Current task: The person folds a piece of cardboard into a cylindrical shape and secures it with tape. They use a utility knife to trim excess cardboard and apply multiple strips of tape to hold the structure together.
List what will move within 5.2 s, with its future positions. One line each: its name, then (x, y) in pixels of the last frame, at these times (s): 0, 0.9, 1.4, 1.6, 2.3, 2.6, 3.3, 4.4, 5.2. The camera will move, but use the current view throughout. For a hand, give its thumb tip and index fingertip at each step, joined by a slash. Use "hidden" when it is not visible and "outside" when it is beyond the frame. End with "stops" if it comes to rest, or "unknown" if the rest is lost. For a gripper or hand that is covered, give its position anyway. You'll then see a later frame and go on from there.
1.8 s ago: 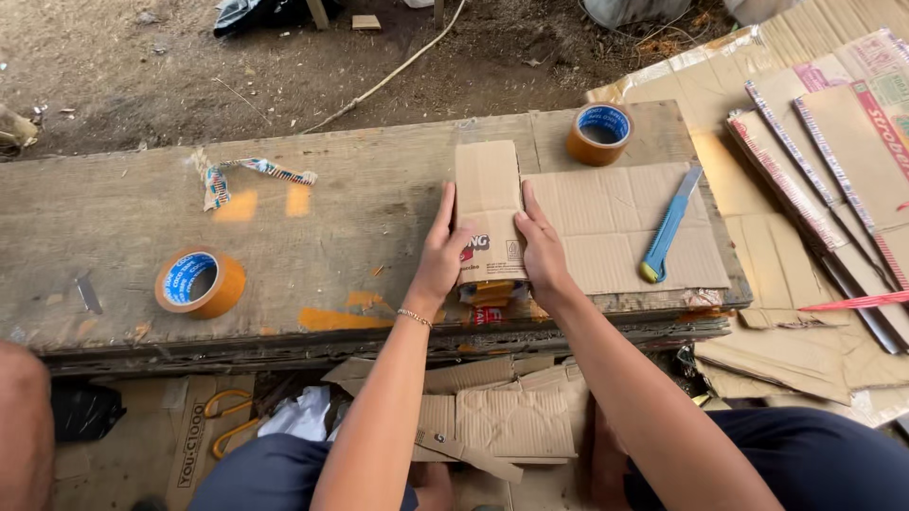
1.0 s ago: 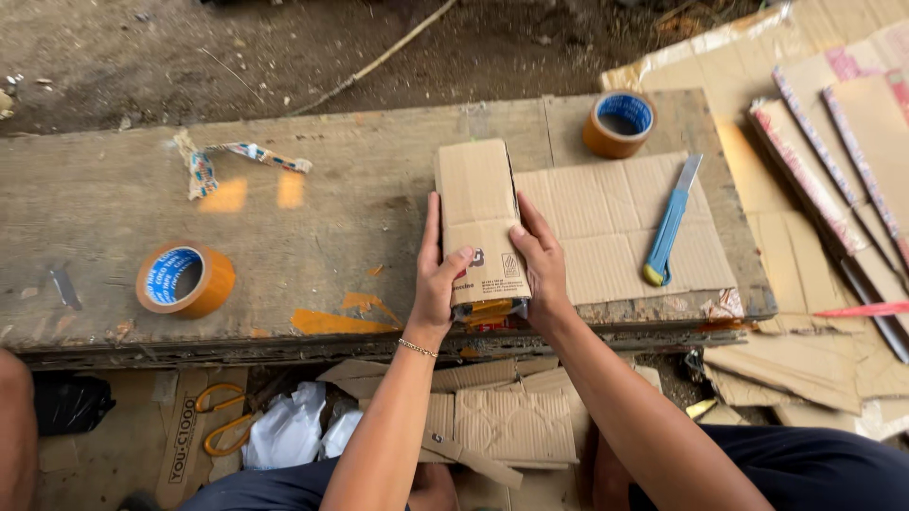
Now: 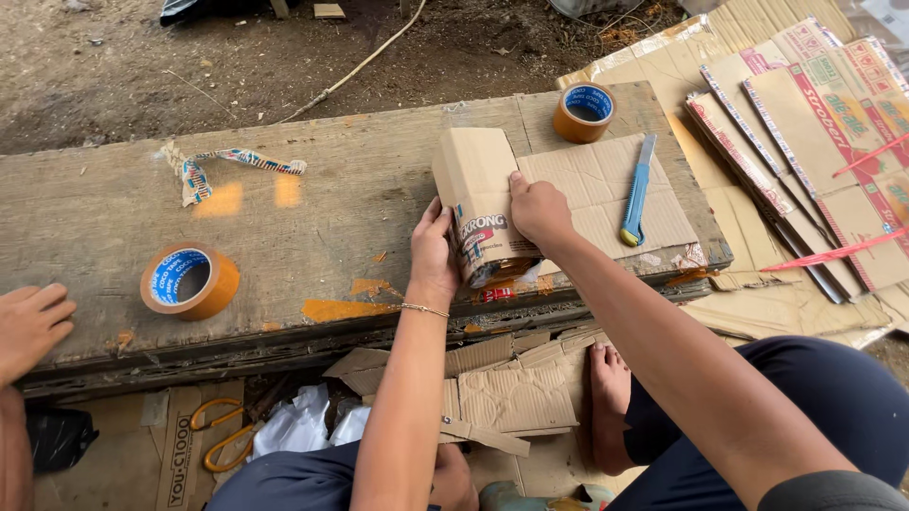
printed cardboard wrapped around a package: (483, 204) (509, 194) (520, 191) (519, 188) (514, 199) (515, 199) (493, 203) (481, 203) (471, 205)
blue utility knife: (638, 192) (638, 192) (638, 192) (638, 192) (638, 192) (638, 192) (638, 192) (638, 192) (591, 187)
left hand: (445, 198)/(454, 184) (504, 191)/(485, 178) (514, 185)/(467, 170) (510, 182)/(465, 167) (461, 204)/(465, 169) (456, 226)/(465, 180) (489, 165)/(486, 169) (498, 166)/(454, 166) (490, 170)/(456, 164)
right hand: (516, 173)/(528, 202) (552, 182)/(572, 180) (567, 158)/(562, 146) (545, 184)/(535, 144) (579, 190)/(537, 160) (592, 198)/(557, 162) (521, 218)/(518, 160) (523, 197)/(507, 167) (546, 230)/(553, 201)

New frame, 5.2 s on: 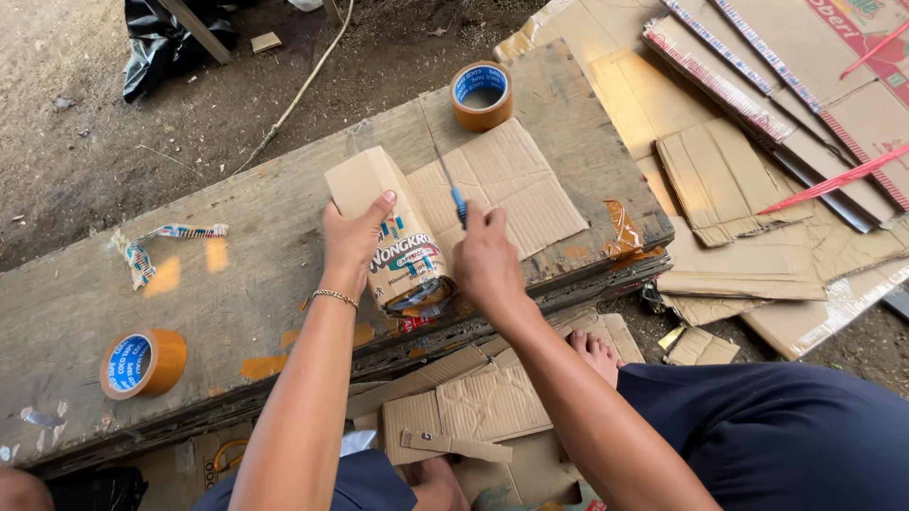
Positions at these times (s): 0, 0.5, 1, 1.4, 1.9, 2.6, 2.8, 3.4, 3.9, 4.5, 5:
printed cardboard wrapped around a package: (388, 231) (391, 234) (391, 235) (388, 235) (390, 235) (391, 232) (390, 231) (390, 229) (390, 228) (393, 226) (410, 215)
blue utility knife: (460, 207) (427, 197) (431, 199) (432, 213) (417, 195) (419, 199) (427, 213) (456, 266) (477, 304) (530, 271) (579, 178)
left hand: (393, 195)/(367, 192) (390, 194)/(364, 190) (400, 198)/(361, 194) (398, 200)/(360, 195) (399, 201)/(363, 196) (400, 193)/(358, 191) (401, 190)/(359, 190) (402, 182)/(359, 184) (404, 179)/(367, 181) (406, 177)/(373, 179) (412, 174)/(366, 184)
right hand: (469, 242)/(474, 207) (432, 216)/(435, 172) (434, 209)/(428, 179) (439, 236)/(431, 201) (428, 212)/(427, 200) (450, 208)/(449, 211) (462, 221)/(449, 222) (489, 270)/(458, 258) (514, 304)/(489, 296) (563, 256)/(548, 253) (550, 181)/(562, 149)

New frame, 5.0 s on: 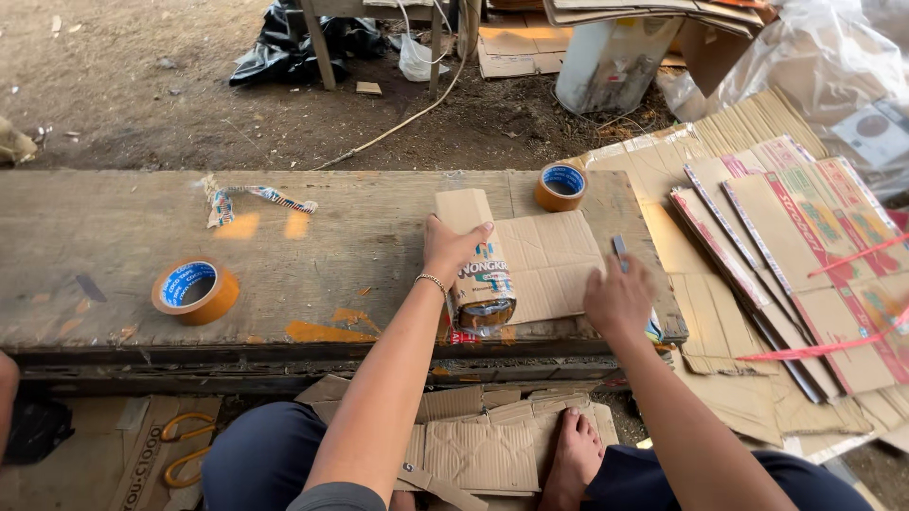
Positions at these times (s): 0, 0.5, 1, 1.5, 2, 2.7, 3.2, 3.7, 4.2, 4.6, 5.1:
printed cardboard wrapped around a package: (474, 257) (478, 257) (474, 264) (450, 265) (460, 264) (472, 263) (482, 260) (493, 261) (503, 263) (510, 260) (507, 268)
blue utility knife: (626, 273) (632, 292) stops
left hand: (492, 225)/(446, 220) (469, 233)/(450, 211) (430, 253)/(435, 230) (402, 256)/(418, 228) (440, 266)/(422, 229) (434, 258)/(429, 252) (446, 262)/(472, 257) (480, 271)/(471, 245) (509, 278)/(480, 239) (518, 275)/(482, 233) (505, 265)/(486, 233)
right hand: (592, 271)/(607, 252) (499, 249)/(503, 229) (503, 265)/(498, 236) (484, 270)/(479, 245) (485, 265)/(492, 279) (493, 243)/(503, 274) (519, 254)/(494, 277) (534, 261)/(538, 278) (541, 270)/(553, 284) (547, 251)/(552, 251) (524, 274)/(535, 237)

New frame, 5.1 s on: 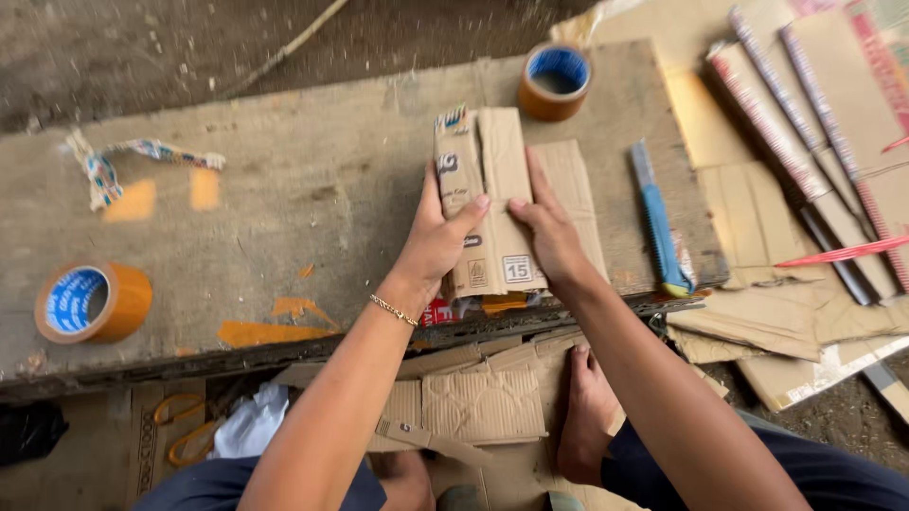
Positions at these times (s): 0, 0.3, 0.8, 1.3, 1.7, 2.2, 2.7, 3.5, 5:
printed cardboard wrapped around a package: (489, 203) (490, 206) (487, 209) (474, 213) (457, 220) (452, 219) (453, 216) (450, 215) (444, 212)
left hand: (484, 204)/(455, 157) (491, 205)/(444, 157) (434, 219)/(432, 177) (468, 230)/(428, 167) (420, 222)/(407, 179) (440, 230)/(403, 181) (461, 204)/(382, 148) (466, 204)/(450, 146) (465, 199)/(453, 153)
right hand: (511, 209)/(522, 152) (516, 215)/(530, 153) (577, 205)/(532, 166) (509, 229)/(507, 163) (518, 200)/(491, 174) (503, 215)/(486, 172) (486, 235)/(483, 168) (481, 228)/(482, 168) (624, 242)/(661, 207)

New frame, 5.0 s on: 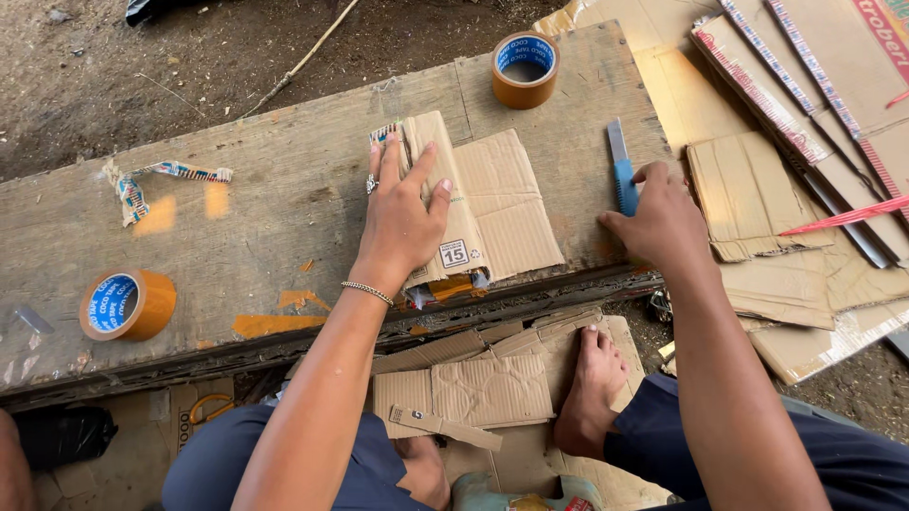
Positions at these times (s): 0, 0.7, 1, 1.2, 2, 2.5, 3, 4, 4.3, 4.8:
blue utility knife: (626, 185) (496, 179) (471, 178) (467, 171) (480, 168) (466, 169) (483, 191) (472, 165) (497, 209) (524, 294)
left hand: (446, 187)/(433, 146) (441, 193)/(428, 153) (441, 196)/(427, 155) (447, 195)/(428, 154) (453, 206)/(424, 156) (464, 221)/(418, 151) (455, 220)/(411, 154) (438, 190)/(426, 153) (448, 181)/(433, 144) (454, 172)/(439, 137)
right hand: (611, 219)/(645, 182) (507, 217)/(504, 178) (488, 222)/(480, 176) (481, 197)/(470, 173) (474, 194)/(465, 179) (464, 195)/(463, 174) (486, 219)/(481, 185) (481, 175)/(472, 173) (500, 214)/(495, 202) (545, 306)/(531, 290)

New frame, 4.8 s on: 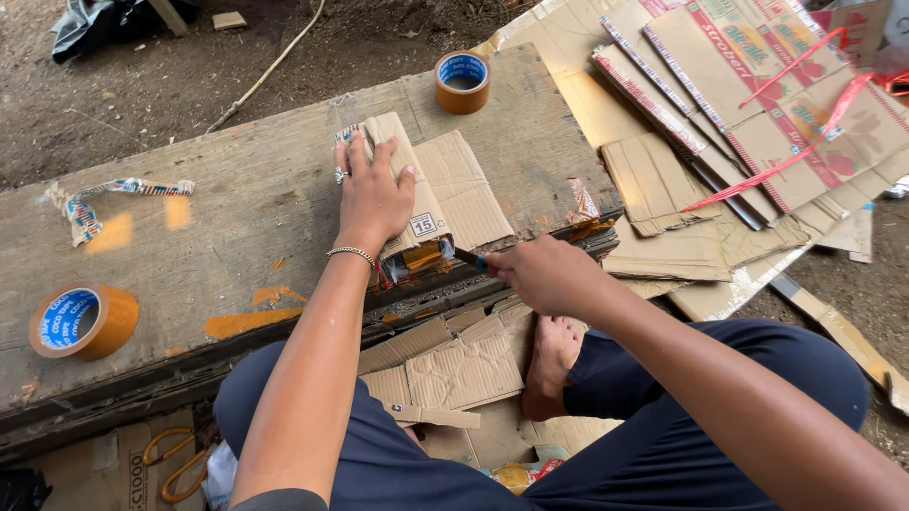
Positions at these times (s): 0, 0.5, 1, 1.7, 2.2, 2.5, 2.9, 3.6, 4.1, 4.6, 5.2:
printed cardboard wrapped around a package: (395, 190) (397, 194) (400, 196) (410, 195) (412, 186) (413, 188) (379, 203) (380, 204) (368, 202) (356, 196) (373, 195)
blue utility knife: (483, 264) (568, 227) (549, 164) (558, 172) stops
left hand: (410, 170)/(393, 141) (413, 170)/(394, 138) (412, 171)/(394, 141) (406, 169)/(400, 139) (391, 165)/(361, 162) (389, 175)/(365, 169) (357, 190)/(351, 175) (328, 199)/(363, 209) (302, 212)/(356, 199) (312, 213)/(348, 202) (370, 213)/(349, 182)
right hand: (502, 274)/(488, 265) (580, 201)/(584, 203) (554, 170)/(566, 172) (419, 153)/(445, 176) (432, 150)/(451, 179) (423, 149)/(446, 180) (395, 158)/(425, 193) (408, 165)/(429, 198) (411, 165)/(401, 198) (400, 165)/(391, 192) (430, 170)/(441, 186)

